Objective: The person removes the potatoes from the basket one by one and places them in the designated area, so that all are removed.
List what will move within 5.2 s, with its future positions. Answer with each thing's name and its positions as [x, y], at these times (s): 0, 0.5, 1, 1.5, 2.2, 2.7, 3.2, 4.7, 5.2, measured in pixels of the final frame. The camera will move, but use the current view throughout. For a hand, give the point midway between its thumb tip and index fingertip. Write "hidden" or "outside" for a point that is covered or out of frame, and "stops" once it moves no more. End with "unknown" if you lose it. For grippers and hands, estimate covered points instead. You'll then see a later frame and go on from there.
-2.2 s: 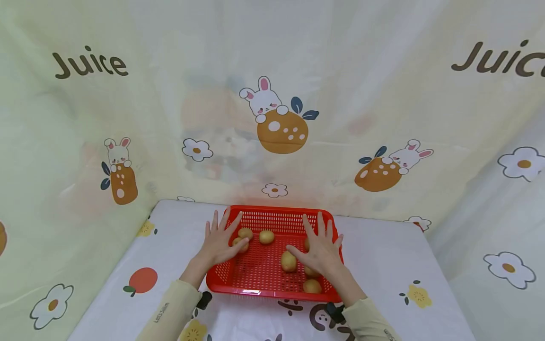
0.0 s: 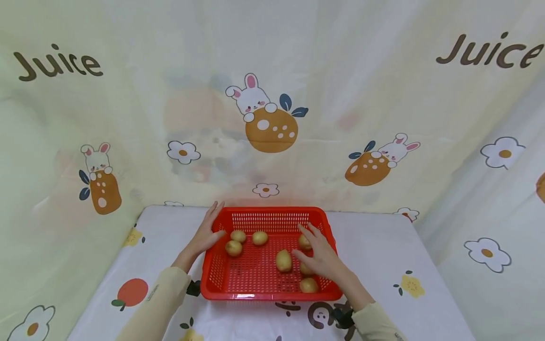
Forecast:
round brownish potato: [305, 242] [305, 242] [305, 242] [305, 242] [305, 242] [305, 242] [303, 244] [312, 228] [331, 220]
right hand: [304, 235] [303, 232] [306, 224] [303, 224] [300, 225] [303, 228] [303, 233] [315, 215] [334, 208]

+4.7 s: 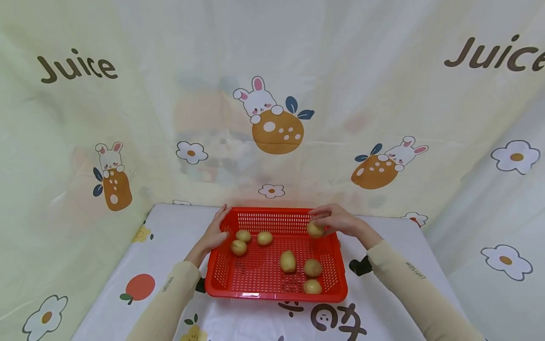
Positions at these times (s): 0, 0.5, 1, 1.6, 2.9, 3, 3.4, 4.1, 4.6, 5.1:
round brownish potato: [316, 229] [336, 222] [359, 228] [364, 244] stops
right hand: [320, 216] [339, 210] [363, 216] [368, 233] [374, 221] [372, 218] [358, 212] [318, 222] [298, 235] [289, 245]

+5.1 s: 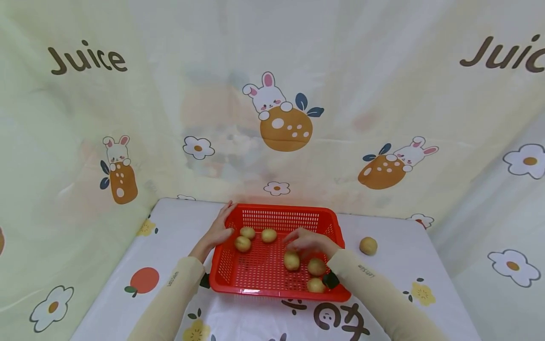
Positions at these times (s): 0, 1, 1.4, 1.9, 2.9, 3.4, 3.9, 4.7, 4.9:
large yellow potato: [292, 260] [297, 255] [305, 243] [323, 230] [381, 246] [386, 259] stops
right hand: [293, 244] [300, 241] [310, 230] [329, 217] [385, 232] [393, 246] [391, 242] [359, 219] [343, 220]

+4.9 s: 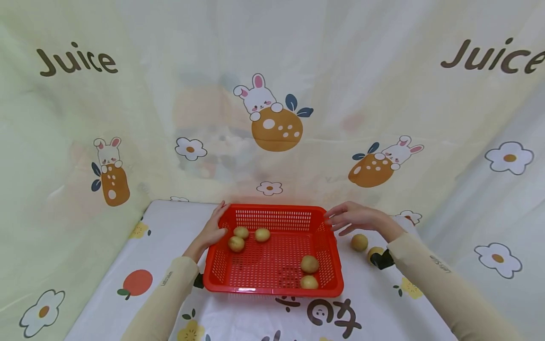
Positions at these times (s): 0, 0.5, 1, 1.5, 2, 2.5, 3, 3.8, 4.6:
oval brownish potato: [310, 264] [310, 264] [310, 264] [310, 264] [309, 264] [308, 266] [307, 258] [345, 232] [383, 241]
right hand: [334, 218] [309, 234] [308, 251] [309, 253] [311, 258] [311, 258] [312, 247] [351, 223] [391, 233]

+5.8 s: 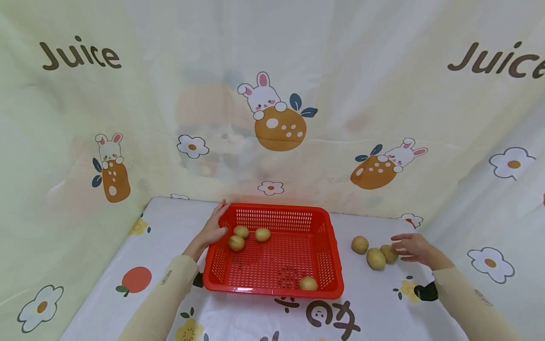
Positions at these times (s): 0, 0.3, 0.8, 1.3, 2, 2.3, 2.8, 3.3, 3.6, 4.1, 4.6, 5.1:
oval yellow potato: [308, 284] [308, 284] [308, 284] [308, 284] [308, 284] [308, 284] [308, 284] [308, 283] [307, 282] [305, 275] [313, 262] [324, 248]
right hand: [397, 240] [385, 225] [346, 220] [324, 231] [309, 243] [307, 254] [308, 268] [308, 277] [307, 275] [306, 264] [313, 252] [325, 238]

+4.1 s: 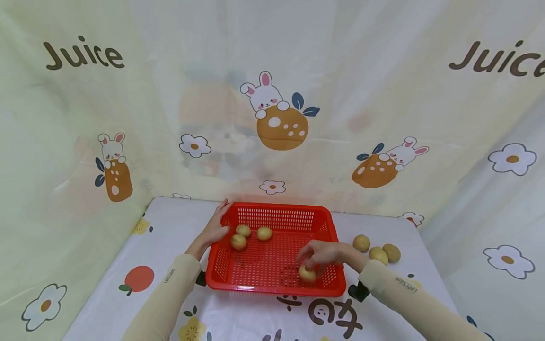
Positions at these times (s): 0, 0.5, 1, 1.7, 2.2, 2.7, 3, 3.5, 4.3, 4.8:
oval yellow potato: [307, 274] [315, 261] [326, 247] [354, 243] [376, 253] [396, 261] [403, 263] [407, 270] [401, 273] [389, 276]
right hand: [308, 263] [315, 251] [327, 237] [357, 232] [379, 239] [396, 249] [404, 251] [412, 258] [408, 261] [409, 252]

